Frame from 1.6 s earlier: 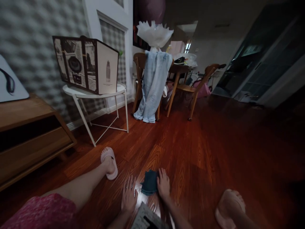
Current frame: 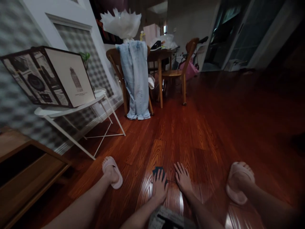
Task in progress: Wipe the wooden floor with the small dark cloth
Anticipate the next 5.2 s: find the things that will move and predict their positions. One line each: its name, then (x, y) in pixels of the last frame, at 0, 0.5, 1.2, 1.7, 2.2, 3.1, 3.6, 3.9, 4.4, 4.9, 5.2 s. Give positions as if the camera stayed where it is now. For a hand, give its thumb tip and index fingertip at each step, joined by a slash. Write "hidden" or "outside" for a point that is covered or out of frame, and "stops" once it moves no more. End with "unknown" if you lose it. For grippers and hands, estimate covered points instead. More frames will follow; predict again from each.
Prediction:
small dark teal cloth: (159, 176) (141, 172) (134, 167) (161, 173) (150, 172) (145, 171) (138, 164) (143, 170) (145, 164) (160, 175) (163, 172)
left hand: (168, 185)/(167, 173) (149, 175)/(146, 165) (142, 169)/(140, 160) (165, 181)/(165, 169) (157, 178)/(154, 168) (154, 178)/(152, 169) (141, 165)/(141, 158) (150, 175)/(147, 164) (147, 168)/(148, 160) (151, 180)/(149, 173) (164, 180)/(166, 170)

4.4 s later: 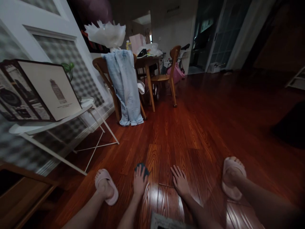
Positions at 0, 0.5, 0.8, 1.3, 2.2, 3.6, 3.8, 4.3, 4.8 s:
small dark teal cloth: (142, 172) (157, 182) (160, 178) (141, 178) (132, 175) (163, 152) (172, 154) (132, 156) (137, 171)
left hand: (143, 176)/(144, 167) (148, 189)/(146, 182) (162, 187)/(163, 175) (133, 180)/(131, 173) (130, 179)/(127, 172) (170, 156)/(166, 149) (178, 159)/(176, 151) (135, 156)/(133, 152) (142, 173)/(139, 166)
right hand: (174, 177)/(170, 168) (174, 177)/(170, 168) (174, 177)/(170, 168) (174, 176)/(170, 168) (174, 177)/(170, 168) (177, 182)/(173, 170) (181, 180)/(178, 171) (174, 179)/(170, 168) (174, 178)/(170, 168)

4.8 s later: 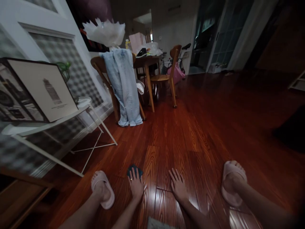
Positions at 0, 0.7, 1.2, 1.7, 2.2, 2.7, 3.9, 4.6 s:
small dark teal cloth: (135, 173) (156, 182) (156, 180) (200, 179) (161, 187) (196, 185) (170, 184) (204, 182)
left hand: (139, 176)/(137, 168) (141, 192)/(139, 182) (130, 185)/(127, 179) (140, 198)/(138, 187) stops
right hand: (172, 181)/(168, 171) (171, 179)/(168, 170) (153, 183)/(148, 175) (194, 178)/(192, 169) (157, 189)/(151, 180) (189, 180)/(189, 170) (164, 187)/(161, 177) (198, 177)/(201, 169)

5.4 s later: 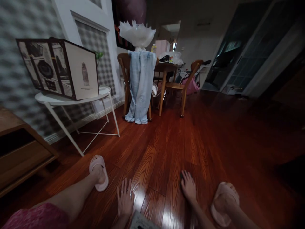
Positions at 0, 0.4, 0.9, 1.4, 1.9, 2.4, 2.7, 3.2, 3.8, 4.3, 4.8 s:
small dark teal cloth: (186, 180) (172, 187) (166, 179) (192, 180) (134, 158) (189, 167) (192, 177) (142, 181) (185, 179) (140, 184) (159, 173)
left hand: (130, 191)/(130, 180) (130, 191)/(130, 180) (130, 191)/(130, 180) (131, 192)/(132, 180) (132, 194)/(133, 181) (130, 194)/(132, 181) (130, 194)/(132, 180) (131, 192)/(131, 180) (133, 194)/(134, 181) (133, 194)/(135, 180) (127, 199)/(131, 185)
right hand: (183, 180)/(181, 172) (166, 184)/(166, 174) (165, 183)/(159, 174) (188, 172)/(194, 167) (130, 160)/(129, 154) (186, 163)/(189, 159) (189, 172)/(194, 167) (136, 185)/(132, 176) (181, 175)/(185, 169) (136, 185)/(134, 176) (155, 172)/(156, 165)

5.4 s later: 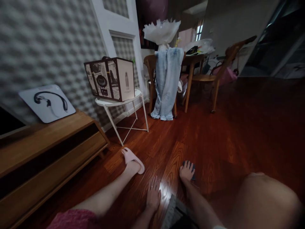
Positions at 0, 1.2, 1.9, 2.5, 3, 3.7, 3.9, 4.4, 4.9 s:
small dark teal cloth: (189, 170) (187, 174) (187, 172) (180, 162) (161, 153) (202, 155) (198, 163) (183, 173) (191, 176)
left hand: (159, 194)/(160, 182) (158, 171)/(155, 164) (156, 175)/(155, 169) (157, 192)/(160, 179) (157, 182)/(155, 175) (157, 192)/(160, 179) (157, 192)/(160, 179) (157, 192)/(160, 180) (151, 159)/(150, 152)
right hand: (183, 166)/(185, 160) (181, 170)/(182, 164) (181, 170)/(183, 164) (178, 163)/(174, 157) (158, 152)/(157, 146) (198, 153)/(199, 148) (193, 160)/(195, 154) (182, 177)/(176, 169) (184, 173)/(185, 165)

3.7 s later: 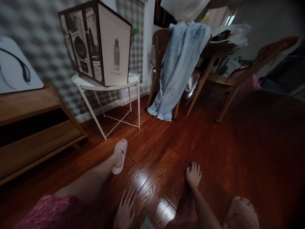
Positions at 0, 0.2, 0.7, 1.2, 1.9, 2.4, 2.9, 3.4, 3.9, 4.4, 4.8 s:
small dark teal cloth: (194, 172) (187, 181) (168, 189) (175, 195) (192, 199) (162, 173) (166, 184) (197, 192) (151, 186) (199, 197) (147, 188)
left hand: (130, 206)/(138, 192) (130, 206)/(137, 192) (131, 205)/(138, 193) (134, 163)/(135, 155) (131, 152)/(131, 145) (125, 158)/(126, 152) (123, 159)/(128, 149) (123, 159)/(126, 147) (125, 160)/(128, 151) (123, 158)/(124, 147) (123, 156)/(124, 145)
right hand: (190, 168)/(193, 162) (182, 175)/(186, 168) (165, 193)/(161, 182) (168, 189)/(171, 179) (188, 191)/(193, 185) (158, 176)/(157, 167) (160, 184)/(161, 174) (192, 188)/(195, 180) (146, 187)/(145, 175) (194, 192)/(199, 185) (141, 192)/(139, 179)

